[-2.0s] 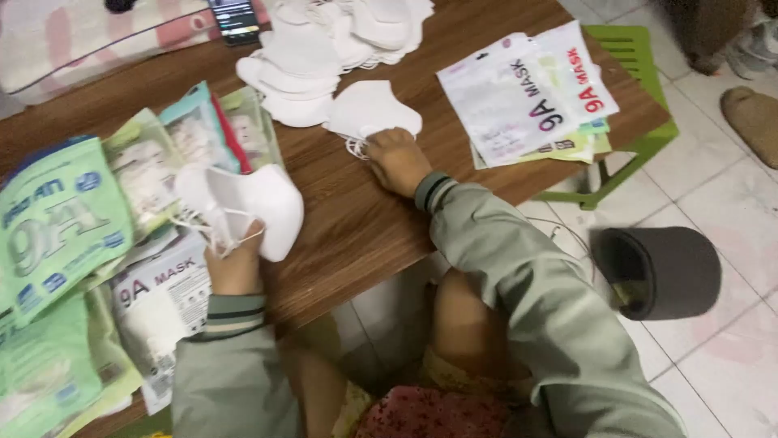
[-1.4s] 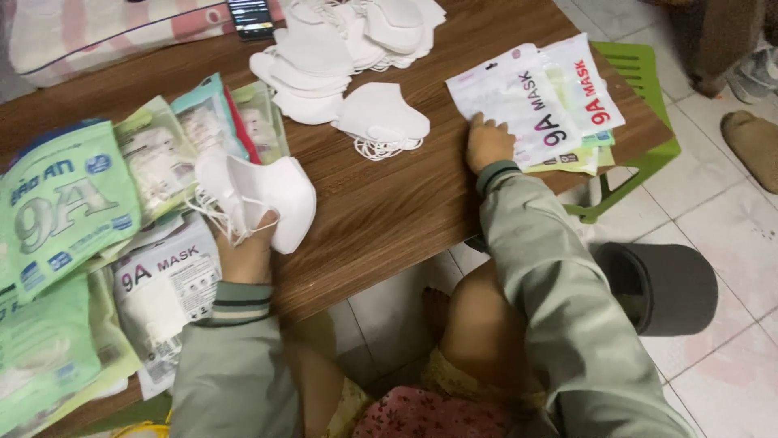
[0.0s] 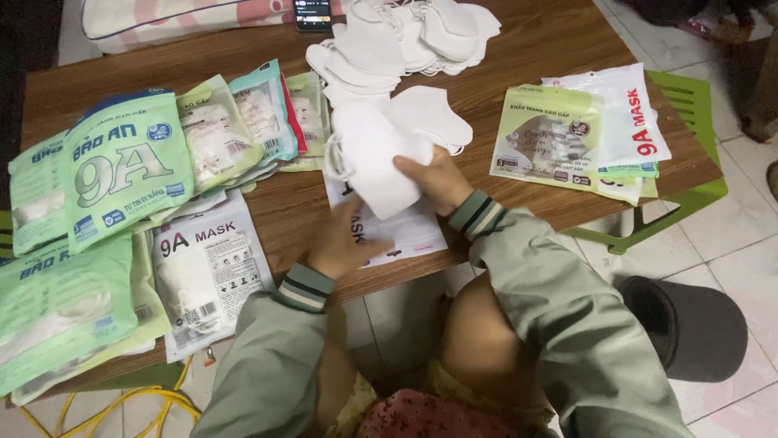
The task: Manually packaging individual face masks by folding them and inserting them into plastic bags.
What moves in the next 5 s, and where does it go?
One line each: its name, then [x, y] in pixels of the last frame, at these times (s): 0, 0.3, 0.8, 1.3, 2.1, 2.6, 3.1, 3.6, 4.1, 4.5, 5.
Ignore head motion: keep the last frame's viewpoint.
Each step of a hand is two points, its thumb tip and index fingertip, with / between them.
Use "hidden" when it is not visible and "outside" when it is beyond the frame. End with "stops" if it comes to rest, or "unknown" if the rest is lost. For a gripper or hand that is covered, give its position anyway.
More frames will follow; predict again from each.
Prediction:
stack of white face masks: [379, 158] [389, 153] [405, 160] [391, 221] [407, 199] [427, 194] [427, 194] [420, 198] [422, 173] [390, 213] [381, 220]
white 9A MASK bag with purple lettering: [391, 225] [385, 219] [323, 226] [312, 229] [308, 228] [313, 229] [312, 213] [323, 216] [322, 212] [316, 213] [314, 230]
left hand: [397, 239]/[369, 207] [393, 266]/[383, 234] [380, 234]/[372, 216] [392, 229]/[370, 210] [351, 219]/[341, 204] [339, 217]/[347, 211] [320, 219]/[329, 205] [321, 218]/[330, 202] [319, 216]/[328, 198] [320, 213]/[325, 197] [364, 220]/[361, 194]
right hand: [391, 159]/[394, 148] [402, 157]/[406, 144] [423, 160]/[419, 145] [401, 211]/[396, 200] [412, 198]/[404, 175] [362, 245]/[355, 239] [365, 238]/[352, 237] [430, 202]/[447, 162] [438, 175]/[446, 145] [405, 213]/[404, 186] [372, 221]/[369, 187]

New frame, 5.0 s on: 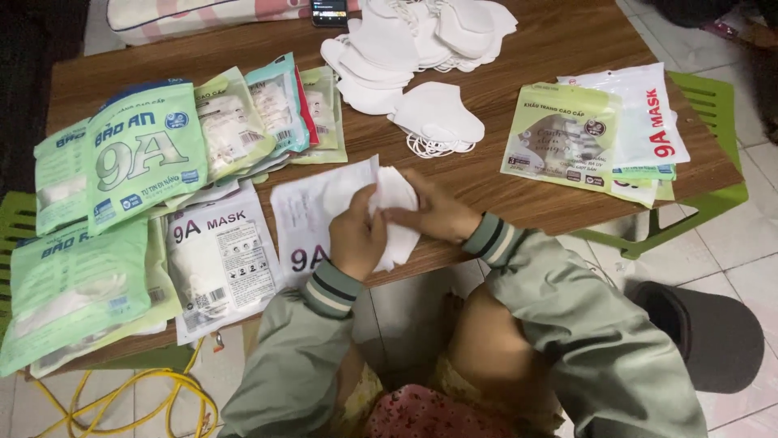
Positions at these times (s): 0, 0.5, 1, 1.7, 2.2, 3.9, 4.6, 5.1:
white 9A MASK bag with purple lettering: [326, 221] [339, 223] [373, 250] [364, 224] [351, 226] [226, 257] stops
small pile of white face masks: [438, 116] [438, 116] [438, 116] [438, 116] [438, 116] [425, 120] [429, 175] [428, 174]
left hand: [375, 213]/[373, 188] [399, 226]/[401, 195] [374, 203]/[340, 170] [312, 187]/[322, 193] [357, 212]/[338, 188] unknown
right hand: [382, 214]/[380, 180] [385, 213]/[377, 194] [392, 228]/[383, 214] [389, 190]/[392, 188] [384, 212]/[385, 207] [426, 158]/[432, 130] [431, 163]/[433, 144] [422, 172]/[433, 142]

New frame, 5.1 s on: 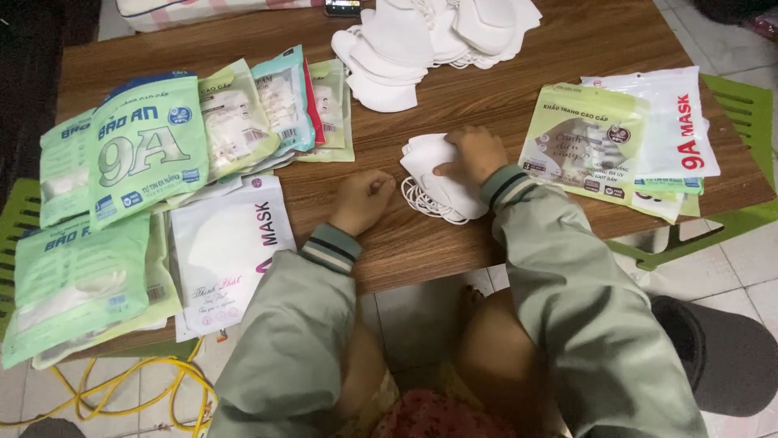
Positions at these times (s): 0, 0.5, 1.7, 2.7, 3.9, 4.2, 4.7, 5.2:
small pile of white face masks: [442, 176] [431, 191] stops
white folded face mask: hidden [426, 181] [378, 178] hidden hidden hidden hidden hidden
white folded face mask: hidden hidden [451, 159] [392, 186] [375, 182] [375, 190] hidden hidden
white folded face mask: hidden hidden hidden hidden [446, 170] [415, 188] [398, 197] [396, 199]
left hand: [390, 184]/[395, 182] [412, 166]/[399, 161] [346, 154]/[360, 151] [362, 156]/[374, 154] [347, 153]/[360, 152] [361, 156]/[373, 154] [372, 158]/[381, 157] [376, 166]/[378, 147]
right hand: [436, 171]/[449, 140] [433, 159]/[438, 152] [438, 149]/[456, 131] [410, 166]/[419, 153] [434, 158]/[447, 144] [406, 173]/[415, 154] [391, 187]/[401, 168] [396, 189]/[401, 171]

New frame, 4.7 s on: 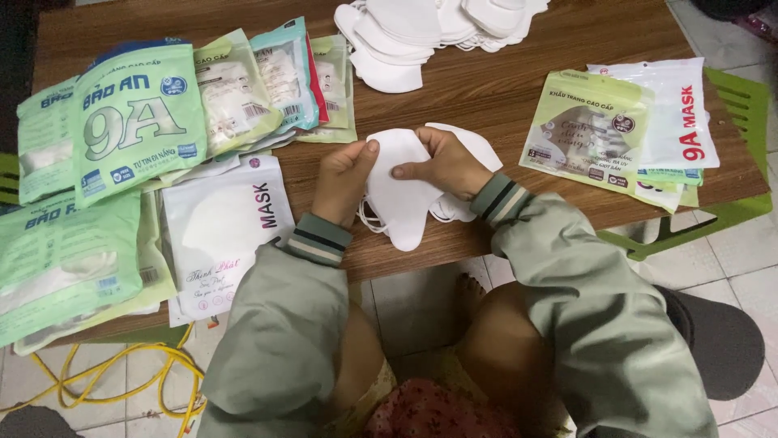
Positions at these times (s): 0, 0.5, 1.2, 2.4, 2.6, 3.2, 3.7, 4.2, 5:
white folded face mask: [400, 185] [397, 187] [388, 190] [373, 190] [373, 190] [368, 192] hidden hidden hidden
white folded face mask: hidden hidden hidden hidden hidden [449, 172] [405, 209] [400, 207] [376, 190]
left hand: [373, 143]/[382, 142] [377, 152]/[379, 132] [371, 166]/[385, 152] [366, 162]/[369, 158] [366, 161]/[369, 158] [361, 163]/[363, 162] [379, 156]/[379, 169] [388, 169]/[393, 176] [357, 155]/[360, 160]
right hand: [393, 175]/[403, 155] [397, 177]/[402, 158] [435, 168]/[455, 124] [450, 163]/[467, 139] [448, 163]/[468, 136] [449, 156]/[456, 148] [402, 190]/[402, 174] [394, 191]/[398, 174] [445, 168]/[464, 134]

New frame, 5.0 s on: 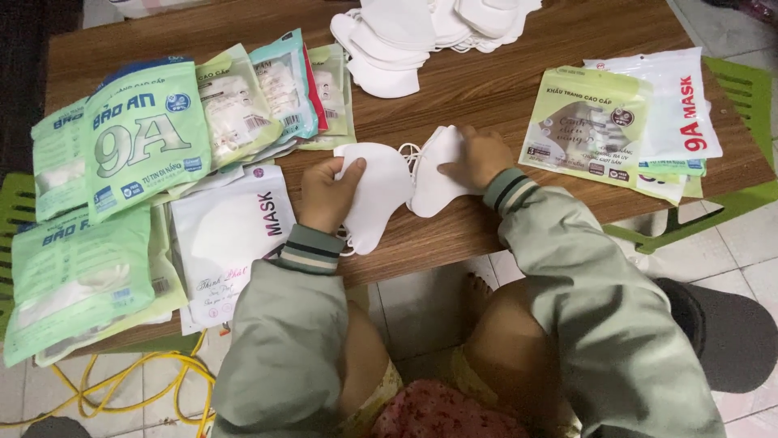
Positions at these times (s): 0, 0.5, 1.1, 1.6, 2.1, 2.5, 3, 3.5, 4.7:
white folded face mask: hidden hidden hidden hidden [436, 168] [419, 201] [408, 210] [381, 183] [374, 182]
left hand: [353, 159]/[356, 164] [352, 159]/[358, 164] [349, 156]/[356, 162] [349, 157]/[357, 163] [342, 159]/[349, 163] [362, 158]/[370, 164] [385, 170]/[391, 177] [356, 157]/[365, 161] [347, 154]/[356, 158]
right hand: [442, 168]/[461, 133] [442, 165]/[461, 129] [451, 146]/[447, 130] [439, 166]/[454, 148] [442, 135]/[444, 123] [415, 158]/[416, 150] [399, 169]/[401, 160] [437, 170]/[455, 140] [450, 149]/[454, 122]

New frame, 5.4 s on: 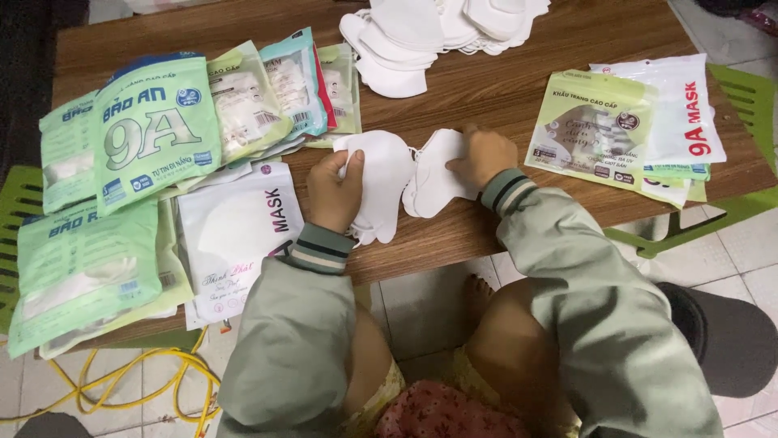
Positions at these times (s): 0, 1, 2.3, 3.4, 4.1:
white folded face mask: [440, 170] [405, 196] [378, 190] [374, 178] hidden
white folded face mask: hidden hidden [437, 170] [438, 191] [410, 205]
left hand: [356, 154]/[364, 158] [366, 157]/[377, 169] [354, 165]/[369, 153] [358, 150]/[365, 160] [374, 154]/[385, 168]
right hand: [454, 165]/[470, 135] [413, 166]/[413, 159] [445, 167]/[463, 121] [429, 162]/[423, 153] [405, 173]/[400, 162]

